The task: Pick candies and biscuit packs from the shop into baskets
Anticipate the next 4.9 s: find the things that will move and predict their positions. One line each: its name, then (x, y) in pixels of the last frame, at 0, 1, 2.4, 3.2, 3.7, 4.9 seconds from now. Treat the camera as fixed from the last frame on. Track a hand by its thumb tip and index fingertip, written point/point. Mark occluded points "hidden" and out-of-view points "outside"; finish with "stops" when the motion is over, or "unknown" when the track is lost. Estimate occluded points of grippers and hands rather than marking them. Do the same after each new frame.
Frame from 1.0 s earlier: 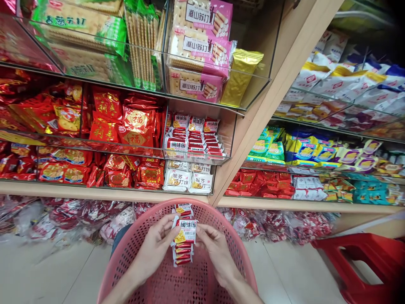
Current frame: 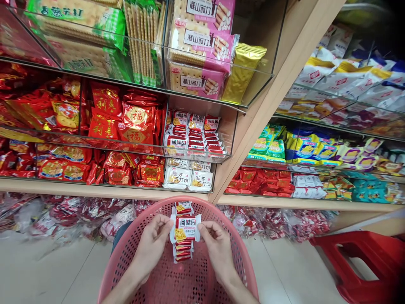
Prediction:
right hand: (200, 224)/(198, 229) (196, 222)/(200, 227) (187, 245)/(183, 209) (206, 253)/(212, 219) (211, 234)/(216, 210) (205, 171)/(203, 173)

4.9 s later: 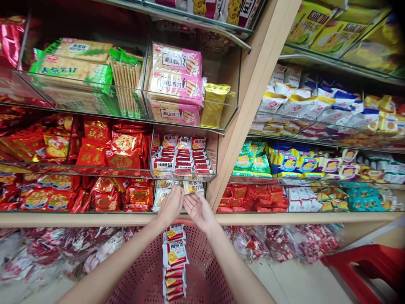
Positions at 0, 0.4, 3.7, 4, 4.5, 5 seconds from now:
white soda cracker pack: (193, 189) (187, 193) hidden (190, 277) (178, 292) (178, 292)
left hand: (183, 192)/(184, 195) (178, 201)/(179, 204) (149, 272)/(155, 265) (148, 273)/(154, 266) (140, 278)/(145, 271) (135, 280)/(140, 274)

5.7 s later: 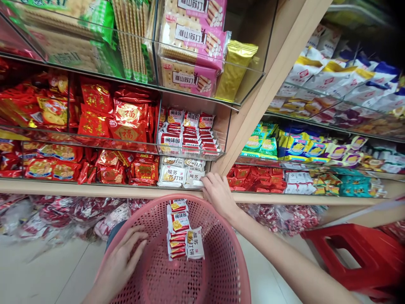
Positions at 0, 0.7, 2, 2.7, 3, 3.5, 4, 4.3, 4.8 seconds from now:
white soda cracker pack: (196, 178) (198, 239) hidden (194, 237) stops
white soda cracker pack: hidden hidden (170, 176) (170, 176) (170, 176) (169, 176) (170, 175) (170, 170) (197, 204)
right hand: (204, 186)/(201, 184) (194, 233)/(196, 232) unknown

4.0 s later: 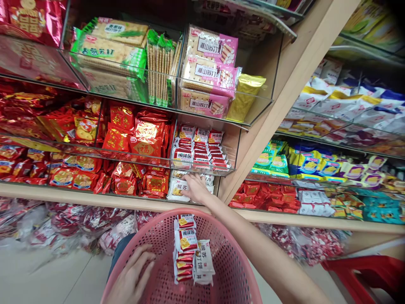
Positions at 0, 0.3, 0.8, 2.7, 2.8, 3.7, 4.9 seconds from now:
white soda cracker pack: (180, 187) (181, 183) (207, 220) hidden (204, 255) stops
left hand: (152, 264)/(156, 261) (151, 265)/(155, 262) (152, 264)/(156, 256) (152, 264)/(155, 256) (152, 264)/(155, 256) (150, 265)/(155, 257) (180, 223)/(179, 214)
right hand: (181, 191)/(182, 180) (184, 190)/(183, 185) (209, 219)/(212, 217) unknown

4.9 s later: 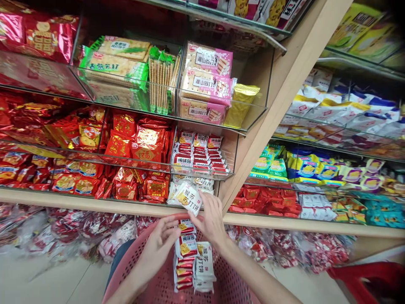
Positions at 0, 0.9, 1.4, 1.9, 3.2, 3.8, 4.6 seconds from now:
white soda cracker pack: (190, 198) (222, 258) (206, 253) stops
white soda cracker pack: hidden hidden hidden hidden hidden (196, 190) (210, 302)
left hand: (180, 228)/(179, 219) (201, 242)/(194, 229) (180, 233)/(175, 221) (177, 234)/(174, 225) (171, 244)/(165, 232) (172, 242)/(169, 232) (210, 295)/(209, 292)
right hand: (192, 211)/(199, 191) (225, 255)/(222, 249) (207, 247)/(210, 244) (212, 240)/(209, 228) (205, 182)/(203, 178) (203, 198)/(199, 181) (215, 299)/(206, 285)

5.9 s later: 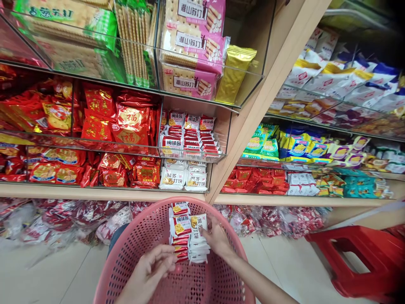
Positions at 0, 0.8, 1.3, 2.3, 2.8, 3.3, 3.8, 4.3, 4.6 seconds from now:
white soda cracker pack: hidden hidden hidden hidden (194, 189) (210, 226) (201, 226) (199, 229) (199, 229)
left hand: (175, 256)/(178, 253) (173, 255)/(177, 253) (169, 256)/(175, 254) (169, 258)/(175, 257) (172, 259)/(177, 258) (174, 260)/(178, 258) (173, 259)/(177, 257) (175, 259)/(179, 258) (191, 281)/(193, 273)

